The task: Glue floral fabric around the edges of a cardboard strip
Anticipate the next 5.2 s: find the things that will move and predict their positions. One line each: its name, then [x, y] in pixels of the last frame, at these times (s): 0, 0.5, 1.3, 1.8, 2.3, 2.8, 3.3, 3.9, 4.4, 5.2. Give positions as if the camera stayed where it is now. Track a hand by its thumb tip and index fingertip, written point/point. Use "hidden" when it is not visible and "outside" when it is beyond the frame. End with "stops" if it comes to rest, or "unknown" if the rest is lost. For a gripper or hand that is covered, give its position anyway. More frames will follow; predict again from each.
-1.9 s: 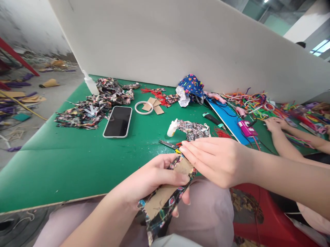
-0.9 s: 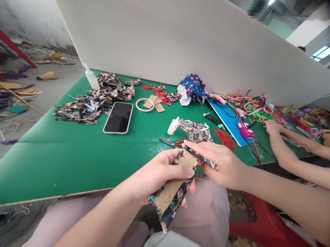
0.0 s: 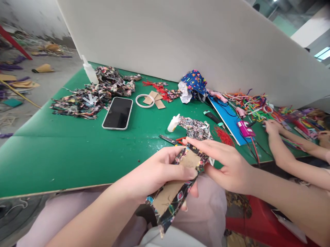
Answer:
cardboard strip edged with floral fabric: [177, 183] [175, 183] [167, 184] [166, 184] [164, 182] [162, 184] [161, 184] [160, 177] [158, 183] [160, 181]
left hand: [199, 174]/[196, 168] [201, 174]/[196, 168] [197, 171]/[190, 164] [196, 171]/[189, 165] [192, 169]/[187, 164] [192, 171]/[186, 166] [192, 171]/[188, 165] [187, 168]/[180, 163] [189, 171]/[183, 166] [193, 170]/[188, 161]
right hand: [206, 159]/[185, 140] [203, 168]/[186, 135] [201, 157]/[180, 141] [193, 159]/[179, 144] [201, 152]/[177, 136] [197, 157]/[175, 140] [194, 159]/[171, 147] [204, 163]/[224, 136] [202, 172]/[178, 168] [203, 190]/[183, 189]

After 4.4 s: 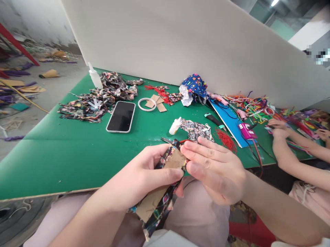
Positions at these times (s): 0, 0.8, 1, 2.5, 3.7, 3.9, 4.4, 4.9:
cardboard strip edged with floral fabric: [162, 184] [163, 182] [167, 181] [162, 179] [175, 169] [175, 170] [178, 169] [175, 163]
left hand: [191, 173]/[185, 168] [195, 172]/[190, 163] [196, 169]/[188, 165] [189, 166]/[180, 165] [176, 174]/[174, 187] [177, 173]/[176, 184] [178, 175]/[177, 186] [177, 171]/[179, 179]
right hand: [203, 174]/[181, 169] [205, 191]/[186, 190] [239, 163]/[219, 142] [211, 147]/[198, 165] [181, 152]/[180, 158] [179, 152]/[178, 157] [187, 150]/[180, 156] [167, 170]/[169, 145]

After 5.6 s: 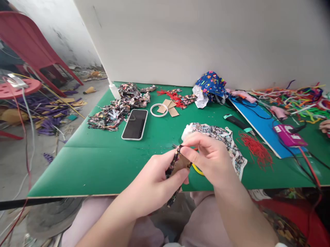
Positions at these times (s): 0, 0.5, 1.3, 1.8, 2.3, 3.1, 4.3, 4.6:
cardboard strip edged with floral fabric: [177, 172] [157, 157] [160, 159] stops
left hand: [186, 169]/[188, 175] [172, 147]/[167, 147] [159, 137]/[158, 128] [156, 135]/[154, 120] [175, 155]/[179, 156] [177, 155]/[180, 158] [172, 148]/[175, 149] [185, 156]/[179, 135]
right hand: [181, 151]/[181, 152] [242, 126]/[202, 121] [225, 129]/[218, 160] [232, 133]/[185, 135] [237, 162]/[178, 127] [162, 196]/[175, 131] [185, 194]/[178, 132] [167, 181]/[171, 138]

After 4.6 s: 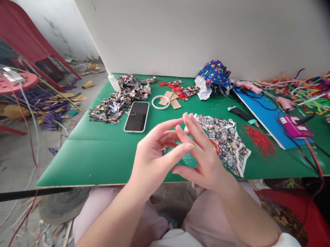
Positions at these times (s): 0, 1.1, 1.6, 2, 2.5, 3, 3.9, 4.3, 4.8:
cardboard strip edged with floral fabric: [164, 150] [163, 145] [159, 150] [167, 145] [174, 153] [177, 156] [179, 156] [180, 154] [179, 154]
left hand: [191, 144]/[184, 124] [170, 147]/[163, 141] [167, 148]/[164, 141] [176, 145]/[168, 141] [152, 130]/[161, 146] [158, 136]/[158, 148] [161, 134]/[149, 153] [164, 135]/[162, 147] [167, 135]/[164, 144]
right hand: [173, 170]/[177, 126] [216, 130]/[213, 134] [207, 130]/[201, 133] [172, 152]/[176, 156] [183, 151]/[183, 159] [186, 153]/[183, 159] [188, 152]/[183, 157] [187, 151]/[184, 157] [186, 150]/[184, 157]

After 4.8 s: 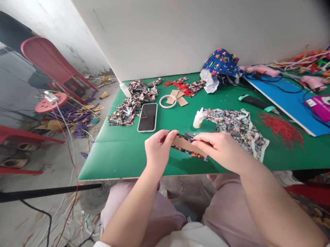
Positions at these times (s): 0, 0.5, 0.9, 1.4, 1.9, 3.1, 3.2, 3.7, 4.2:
cardboard strip edged with floral fabric: [189, 147] [187, 147] [180, 142] [177, 139] [182, 150] [196, 144] [198, 144] [199, 140] [198, 149]
white glue bottle: [198, 119] [198, 119] [198, 119] [198, 119] [198, 119] [273, 113] [279, 113] [232, 134] [216, 147]
left hand: [175, 131]/[173, 139] [169, 129]/[168, 140] [166, 128]/[165, 138] [162, 132]/[161, 140] [181, 145]/[180, 146] [192, 134]/[190, 123] [193, 134]/[190, 123] [195, 136]/[191, 122] [193, 141]/[201, 129]
right hand: [195, 142]/[194, 149] [195, 144]/[193, 149] [195, 132]/[191, 140] [184, 139]/[185, 139] [198, 125]/[196, 125] [268, 117]/[266, 101] [266, 120]/[267, 101] [213, 127]/[215, 124] [196, 147]/[194, 149]

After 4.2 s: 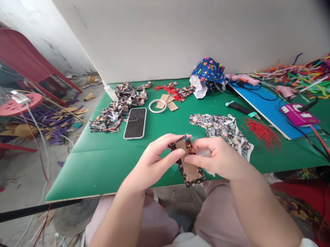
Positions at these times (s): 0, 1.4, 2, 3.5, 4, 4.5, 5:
cardboard strip edged with floral fabric: [187, 161] [188, 152] [187, 148] [183, 158] [175, 150] [186, 158] [191, 164]
white glue bottle: [205, 156] [208, 151] [206, 150] [211, 146] [212, 130] [217, 130] [230, 134]
left hand: [181, 152]/[189, 138] [145, 139]/[163, 124] [180, 148]/[185, 140] [178, 147]/[173, 121] [183, 139]/[182, 134] [195, 143]/[192, 140] [201, 152]/[197, 145]
right hand: [184, 158]/[183, 159] [188, 152]/[200, 159] [188, 152]/[189, 151] [190, 149]/[198, 147] [216, 116]/[218, 105] [223, 113]/[216, 102] [227, 113]/[231, 94]

